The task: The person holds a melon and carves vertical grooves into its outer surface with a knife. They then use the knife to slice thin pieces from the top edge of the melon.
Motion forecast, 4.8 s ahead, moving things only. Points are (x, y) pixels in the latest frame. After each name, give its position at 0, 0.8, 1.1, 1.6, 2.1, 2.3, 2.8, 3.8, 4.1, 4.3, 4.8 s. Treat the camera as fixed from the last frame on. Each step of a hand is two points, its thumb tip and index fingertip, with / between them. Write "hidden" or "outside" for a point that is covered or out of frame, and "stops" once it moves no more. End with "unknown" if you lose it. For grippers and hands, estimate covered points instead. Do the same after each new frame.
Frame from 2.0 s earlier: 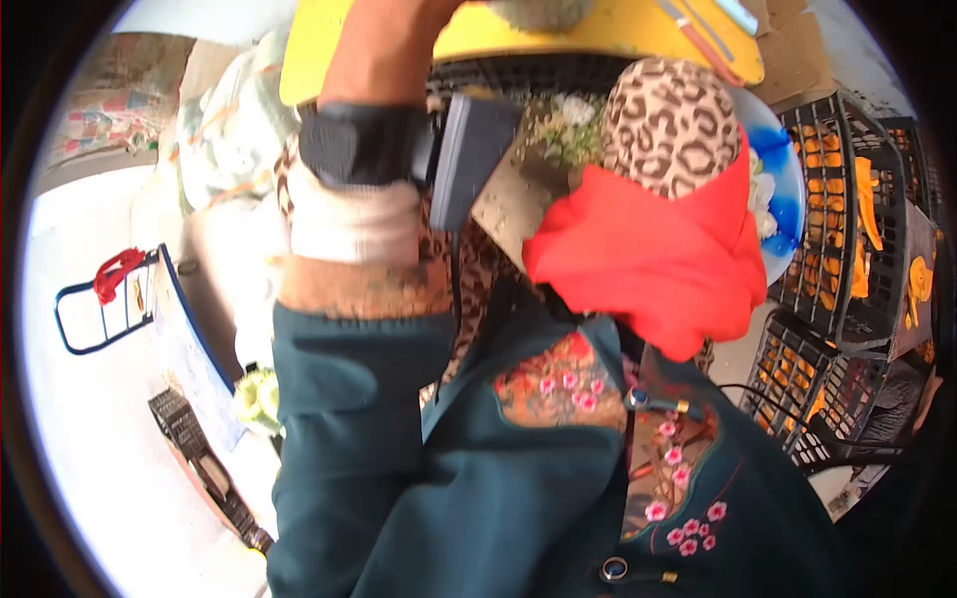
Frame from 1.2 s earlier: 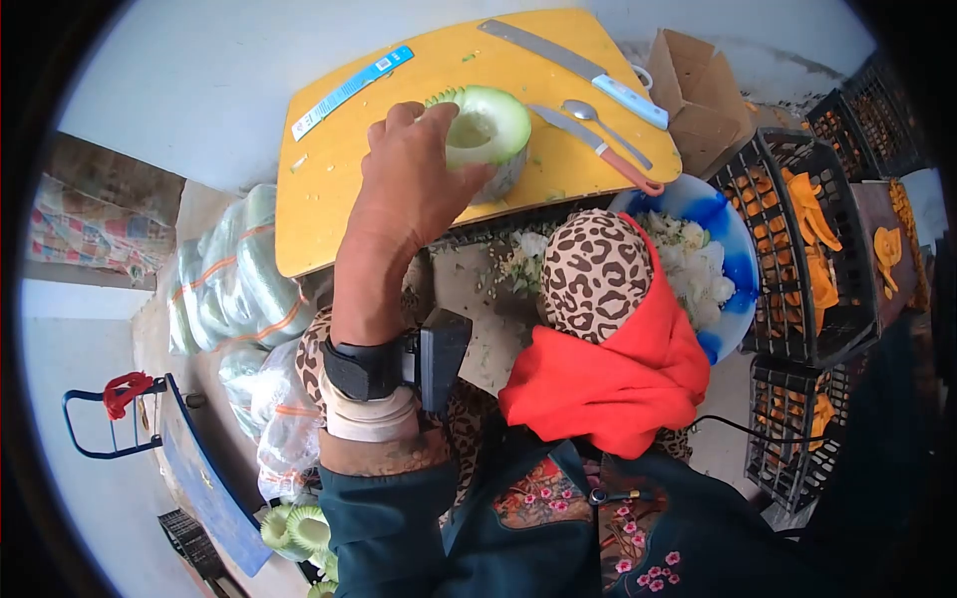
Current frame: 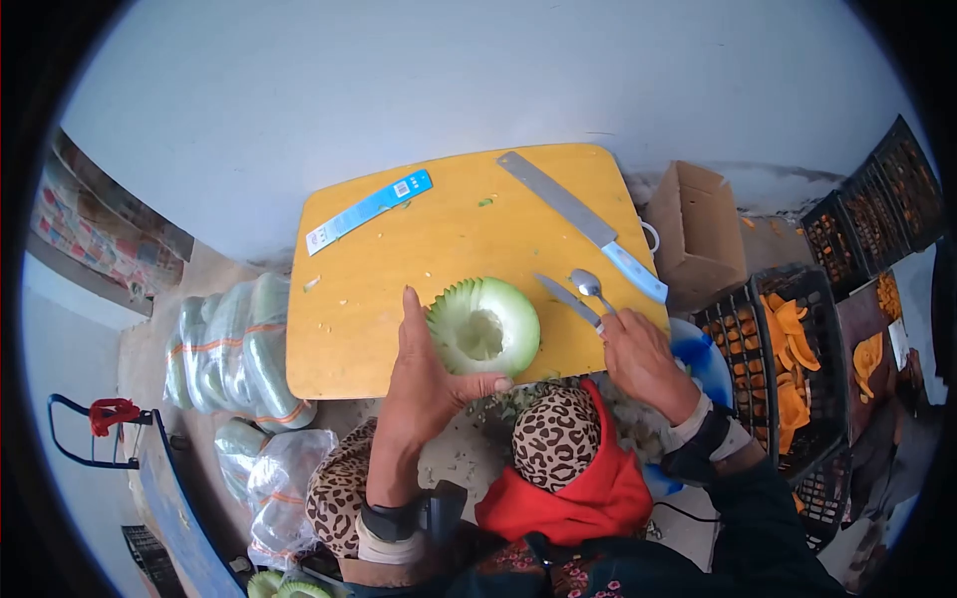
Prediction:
hollowed green melon half: (483, 329) (490, 322) (492, 329) (491, 327) (492, 328) (492, 328) (494, 330) (497, 316) (498, 317) (500, 329) (508, 339)
small paring knife with brown handle: (592, 318) (594, 368) (597, 381) (584, 400) (572, 410) (566, 417) (613, 398) (580, 404) (576, 408) (580, 416) (613, 405)
left hand: (510, 385)/(409, 297) (523, 385)/(420, 294) (518, 388)/(425, 300) (514, 385)/(420, 298) (526, 386)/(421, 304) (516, 384)/(419, 303) (514, 387)/(425, 306) (517, 356)/(433, 288) (523, 370)/(434, 292) (527, 385)/(435, 304) (537, 403)/(449, 306)
right hand: (612, 344)/(610, 331) (609, 417)/(601, 375) (609, 427)/(606, 383) (594, 454)/(593, 399) (593, 461)/(587, 409) (589, 464)/(579, 413) (624, 448)/(622, 403) (600, 449)/(592, 399) (599, 454)/(591, 404) (603, 461)/(593, 414) (632, 456)/(623, 414)

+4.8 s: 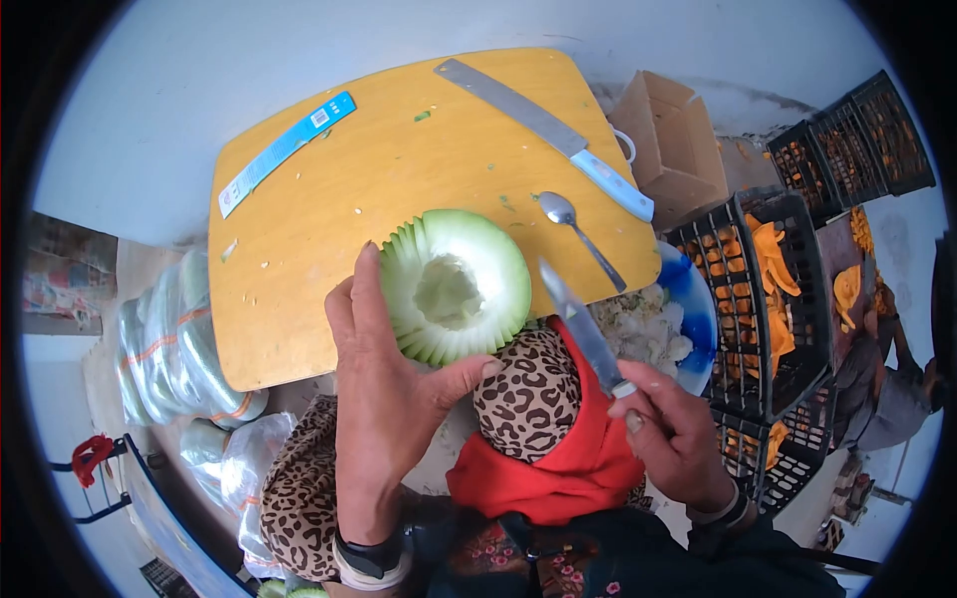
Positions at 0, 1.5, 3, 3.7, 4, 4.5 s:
hollowed green melon half: (453, 287) (475, 287) (453, 285) (452, 284) (452, 285) (465, 287)
small paring knife with brown handle: (603, 360) (588, 386) (584, 369) (576, 370) (572, 371) (549, 349)
left hand: (504, 372)/(368, 253) (521, 364)/(381, 242) (509, 353)/(374, 251) (508, 352)/(381, 249) (505, 352)/(380, 249) (505, 362)/(388, 244)
right hand: (632, 423)/(617, 371) (628, 445)/(611, 395) (637, 436)/(611, 386) (632, 438)/(602, 388) (627, 439)/(596, 390) (600, 425)/(571, 368)

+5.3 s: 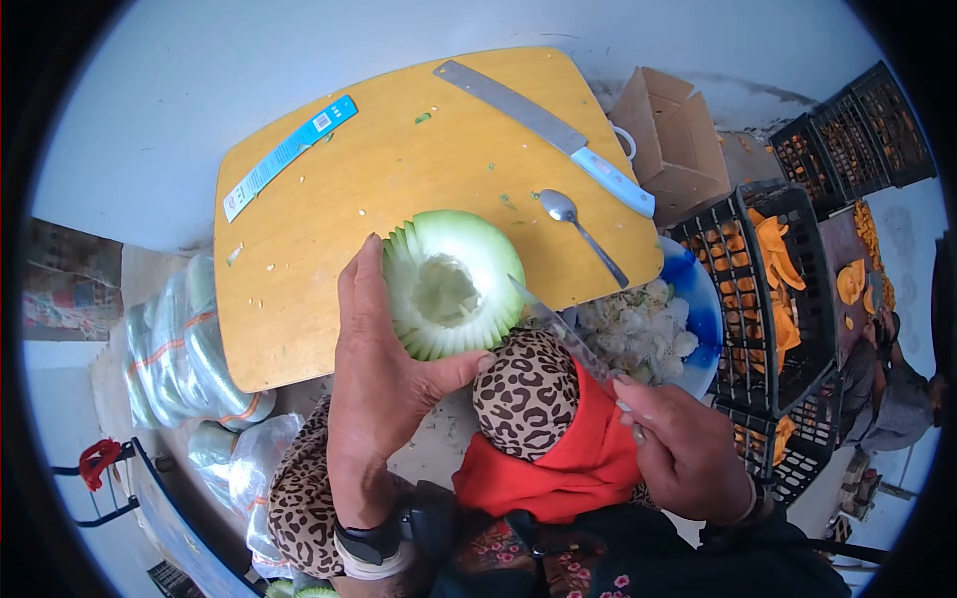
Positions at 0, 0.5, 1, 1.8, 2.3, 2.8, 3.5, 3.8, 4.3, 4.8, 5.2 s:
small paring knife with brown handle: (594, 363) (579, 366) (581, 376) (585, 378) (575, 365) (553, 347) (602, 366) (577, 365) stops
right hand: (640, 434)/(618, 379) (639, 429)/(603, 382) (643, 437)/(604, 389) (633, 448)/(609, 390) (627, 433)/(596, 381) (603, 421)/(574, 362) (653, 431)/(626, 383) (621, 430)/(597, 375) (625, 431)/(597, 380) stops

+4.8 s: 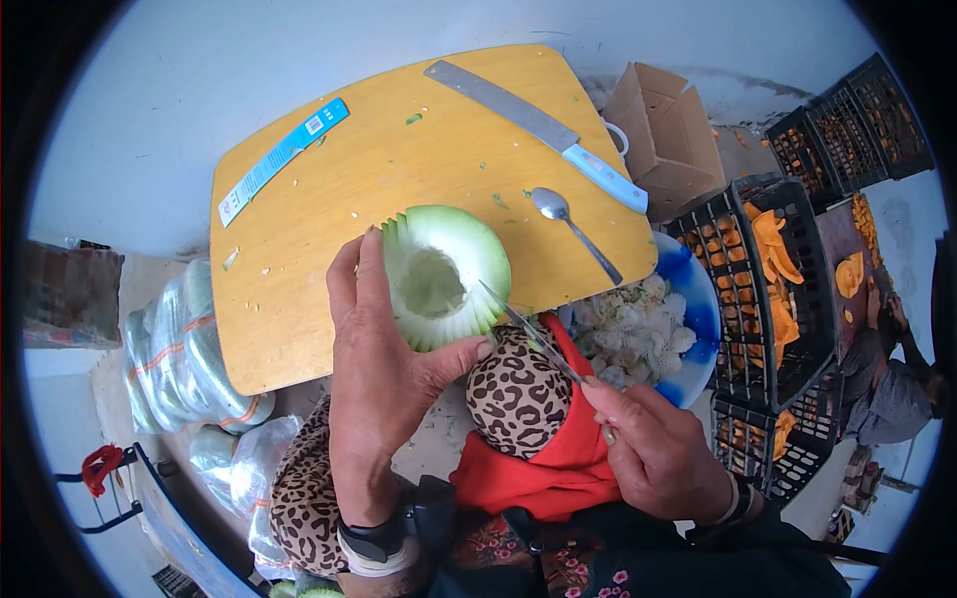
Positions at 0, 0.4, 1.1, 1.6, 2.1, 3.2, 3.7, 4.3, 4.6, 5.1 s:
small paring knife with brown handle: (565, 366) (564, 370) (564, 367) (564, 365) (557, 360) (567, 384) (610, 375) (570, 378) (568, 376) (559, 368)
left hand: (484, 350)/(371, 232) (483, 349)/(374, 233) (486, 340)/(383, 237) (482, 342)/(380, 236) (473, 347)/(387, 236) (475, 350)/(397, 234) (465, 341)/(371, 233) (472, 346)/(378, 232) stops
right hand: (617, 432)/(589, 381) (622, 432)/(585, 384) (620, 433)/(588, 383) (620, 434)/(589, 381) (609, 427)/(580, 375) (629, 454)/(599, 399) (649, 442)/(629, 389) (606, 427)/(592, 373) (605, 424)/(590, 371) (607, 433)/(584, 379)

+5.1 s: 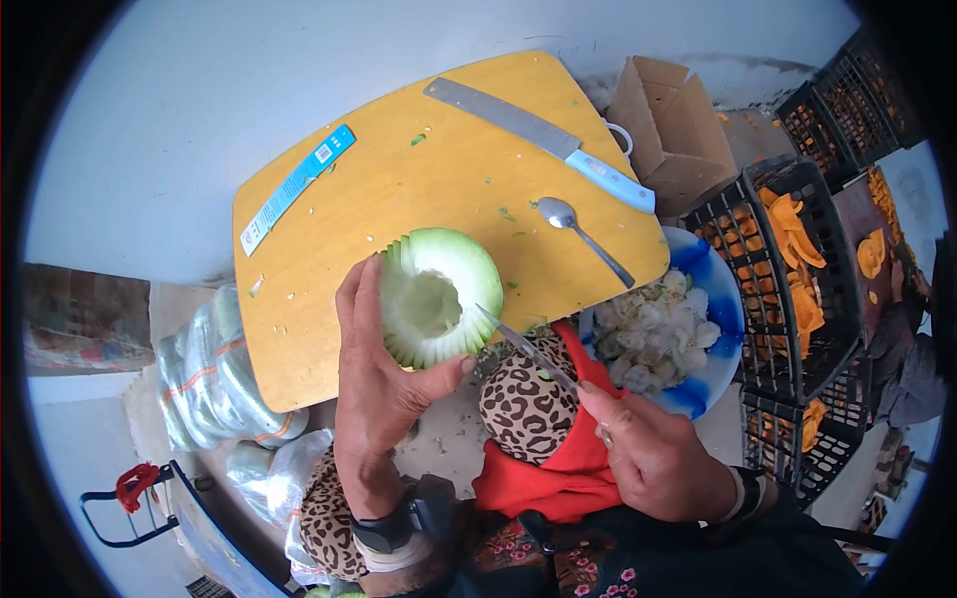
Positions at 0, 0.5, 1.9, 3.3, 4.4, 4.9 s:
small paring knife with brown handle: (562, 377) (527, 348) (601, 330) (601, 381) (576, 384) (569, 375)
left hand: (476, 363)/(387, 257) (485, 360)/(393, 255) (485, 363)/(382, 262) (503, 349)/(388, 251) (508, 354)/(388, 252) (499, 352)/(387, 251)
right hand: (613, 439)/(585, 387) (578, 412)/(550, 349) (623, 383)/(615, 326) (637, 425)/(629, 378) (613, 430)/(599, 383) (615, 436)/(598, 384)

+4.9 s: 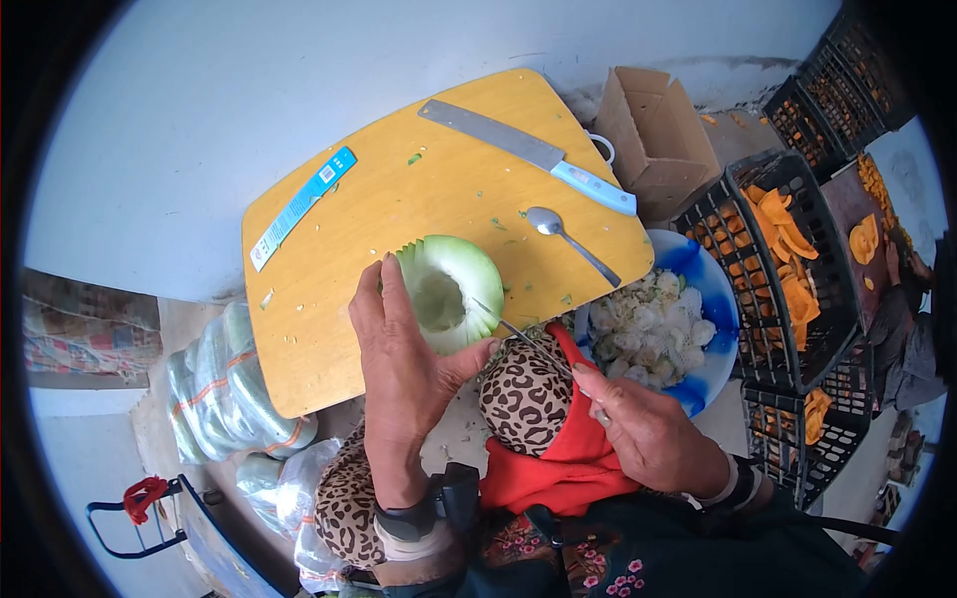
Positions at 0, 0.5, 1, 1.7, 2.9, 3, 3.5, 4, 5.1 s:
small paring knife with brown handle: (555, 363) (555, 365) (542, 359) (532, 352) (538, 358) (538, 358) (531, 357) (500, 333) (571, 369)
right hand: (602, 420)/(580, 369) (603, 424)/(580, 372) (598, 435)/(565, 366) (588, 425)/(551, 355) (593, 415)/(562, 366) (593, 415)/(561, 366) (586, 413)/(554, 363) (552, 401)/(523, 334) (612, 405)/(580, 359)

